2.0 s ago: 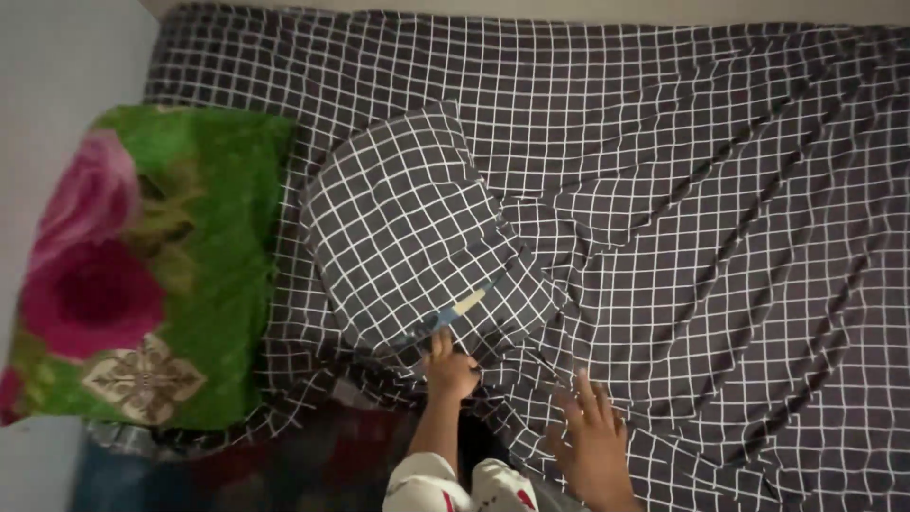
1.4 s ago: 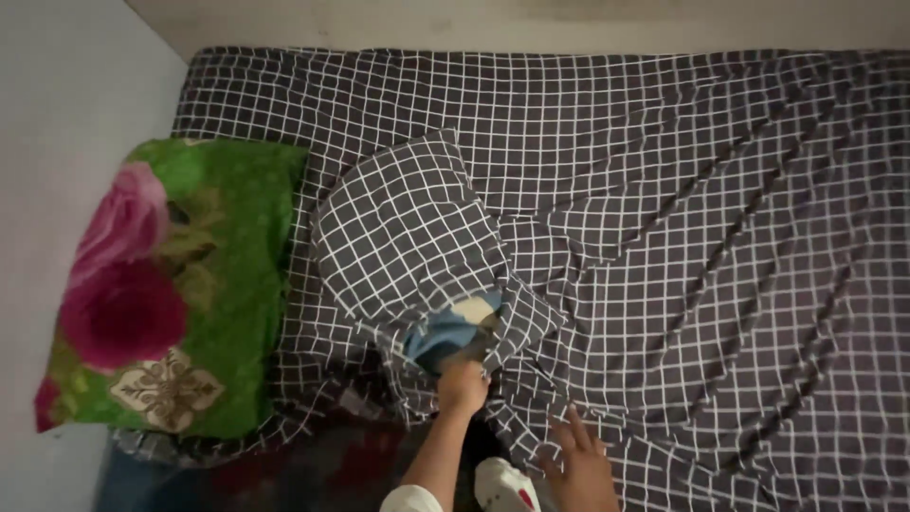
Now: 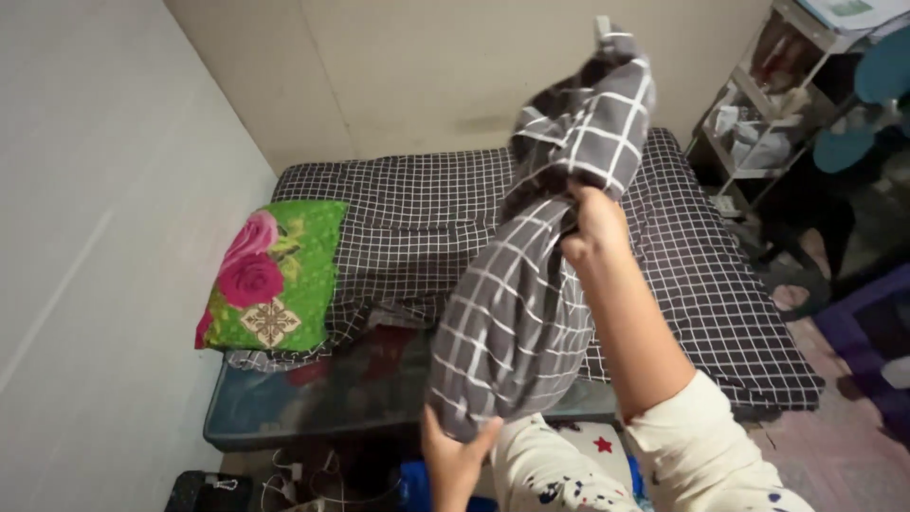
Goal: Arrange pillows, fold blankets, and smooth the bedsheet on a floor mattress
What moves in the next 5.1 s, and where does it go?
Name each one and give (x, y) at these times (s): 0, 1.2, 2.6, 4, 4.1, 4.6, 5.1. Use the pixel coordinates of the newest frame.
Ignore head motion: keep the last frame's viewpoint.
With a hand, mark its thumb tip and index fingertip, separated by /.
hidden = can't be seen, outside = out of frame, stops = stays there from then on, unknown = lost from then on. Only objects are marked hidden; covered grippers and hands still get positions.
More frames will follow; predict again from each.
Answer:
gray checked pillow: (529, 270) (523, 294) (594, 303) (543, 336) (551, 332) (644, 354) (631, 352)
left hand: (503, 421)/(442, 384) (638, 231)/(632, 204) (483, 248)/(467, 244) (457, 255)/(442, 252) (455, 253)/(440, 250) (646, 351)/(619, 312) (624, 316)/(627, 308)
right hand: (575, 179)/(572, 172) (611, 272)/(609, 260) (746, 257)/(732, 254) (611, 314)/(648, 302) (619, 302)/(656, 298) (627, 306)/(668, 295) (684, 317)/(700, 270)

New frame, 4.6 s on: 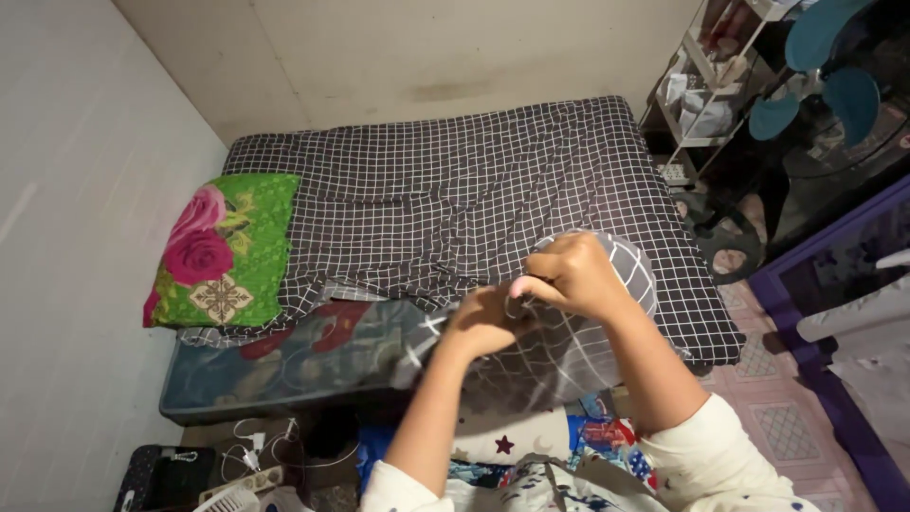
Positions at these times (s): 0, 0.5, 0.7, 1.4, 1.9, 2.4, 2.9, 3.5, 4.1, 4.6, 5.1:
gray checked pillow: (540, 334) (531, 333) (527, 315) (504, 273) (484, 271) (436, 278) (505, 290) (535, 289) (538, 290) (530, 302) (541, 328)
left hand: (542, 331)/(522, 294) (532, 296)/(537, 288) (514, 282)/(519, 285) (468, 258)/(477, 252) (412, 274)/(432, 251) (236, 313)/(239, 283) (311, 316)/(308, 305) (397, 335)/(402, 344) (497, 312)/(465, 285) (437, 263)/(440, 256) (498, 260)/(488, 238)
right hand: (509, 291)/(549, 280) (560, 301)/(578, 254) (540, 342)/(554, 299) (530, 330)/(543, 287) (581, 309)/(569, 306) (635, 236)/(622, 235) (690, 206)/(691, 192) (649, 200)/(639, 197) (534, 245)/(527, 245) (551, 251)/(542, 250) (531, 271)/(537, 266)

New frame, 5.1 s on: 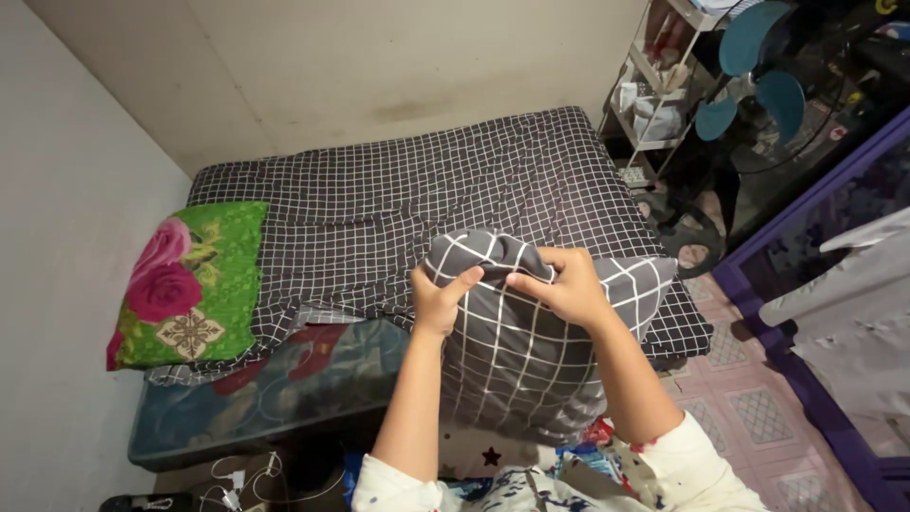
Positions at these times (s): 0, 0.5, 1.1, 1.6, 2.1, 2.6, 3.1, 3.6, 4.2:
gray checked pillow: (526, 334) (464, 328) (462, 327) (461, 349) (436, 395) (457, 448) stops
left hand: (479, 272)/(469, 250) (437, 270)/(409, 253) (364, 282)/(333, 270) (368, 313)/(333, 302) (367, 342)/(336, 326) (599, 376)/(592, 340) (496, 351)/(479, 312) (398, 355)/(372, 324) (311, 385)/(276, 359)
right hand: (513, 281)/(518, 275) (548, 353)/(544, 292) (567, 303)/(572, 280) (569, 321)/(578, 300) (548, 404)/(554, 387) (598, 485)/(607, 470) (519, 372)/(530, 337) (436, 344)/(439, 305) (354, 355)/(354, 317)

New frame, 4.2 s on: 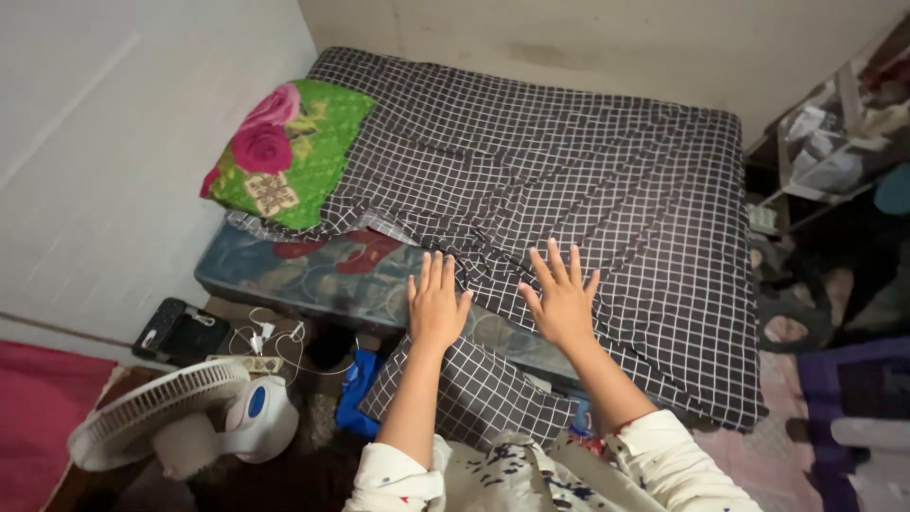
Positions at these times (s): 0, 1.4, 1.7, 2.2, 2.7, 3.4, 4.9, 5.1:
green floral pillow: (287, 152) (287, 152) (287, 152) (287, 152) (287, 152) (272, 145) (410, 283) (417, 307)
left hand: (469, 293)/(449, 255) (261, 236)/(240, 207) (240, 227)/(222, 200) (265, 237)/(254, 218) (286, 243)/(283, 251) (257, 185)/(262, 193) (329, 166)/(345, 166) (344, 161)/(358, 202)
right hand: (520, 286)/(534, 251) (316, 229)/(328, 198) (286, 216)/(296, 187) (293, 212)/(299, 188) (310, 218)/(314, 192) (305, 219)/(310, 192) (376, 262)/(389, 248) (405, 285)/(403, 268)

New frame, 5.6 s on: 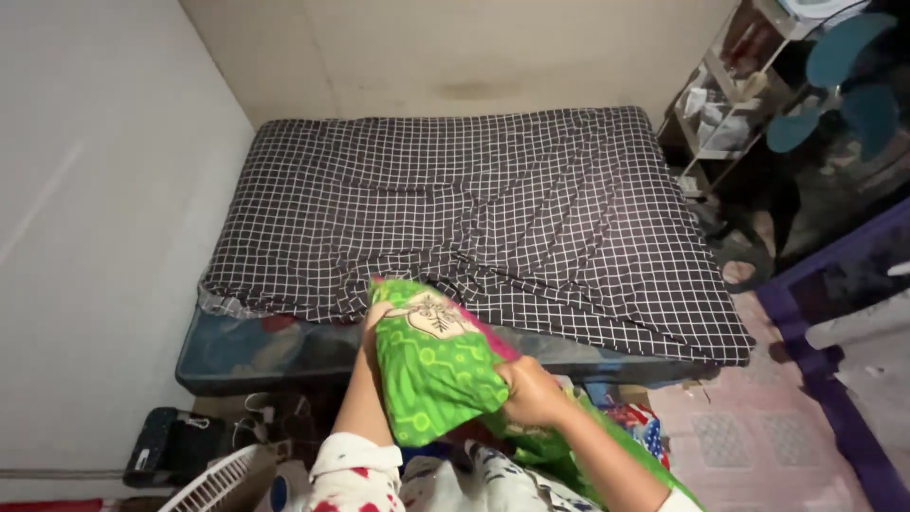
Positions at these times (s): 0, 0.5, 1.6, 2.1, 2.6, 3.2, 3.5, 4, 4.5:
green floral pillow: (469, 377) (478, 383) (523, 340) (558, 433) (503, 443) stops
left hand: (407, 306)/(411, 311) (469, 344)/(472, 321) (469, 361)/(473, 316) (410, 404)/(419, 367) (417, 439)/(407, 409) (419, 350)/(402, 306) (371, 343)/(351, 303) (280, 332)/(253, 296) (221, 350)/(189, 324)
right hand: (490, 394)/(490, 387) (583, 330)/(574, 292) (593, 379)/(578, 379) (721, 470)/(737, 477) (615, 486)/(625, 460) (480, 336)/(494, 301) (432, 329)/(444, 291) (346, 315)/(352, 274) (294, 321)/(289, 279)

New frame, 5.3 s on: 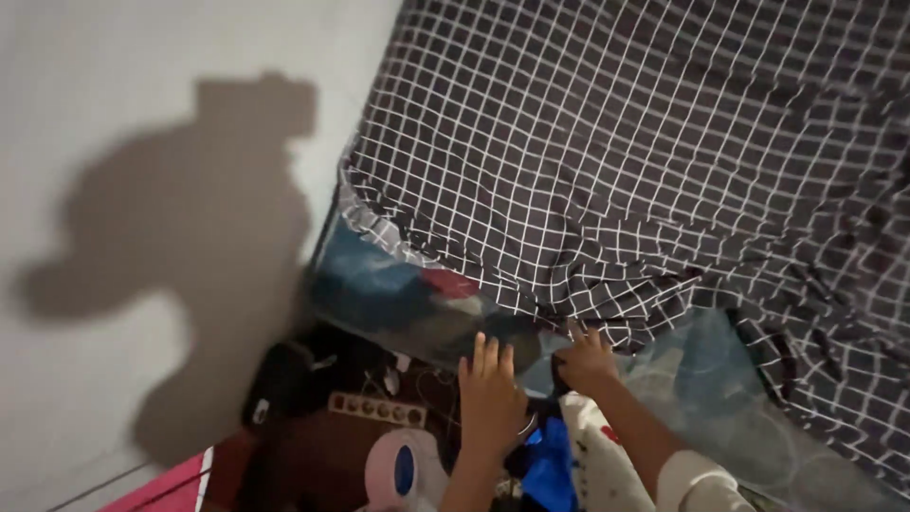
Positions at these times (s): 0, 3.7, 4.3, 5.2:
gray checked bedsheet: (640, 178) outside outside outside
left hand: (520, 391)/(505, 345) outside outside unknown

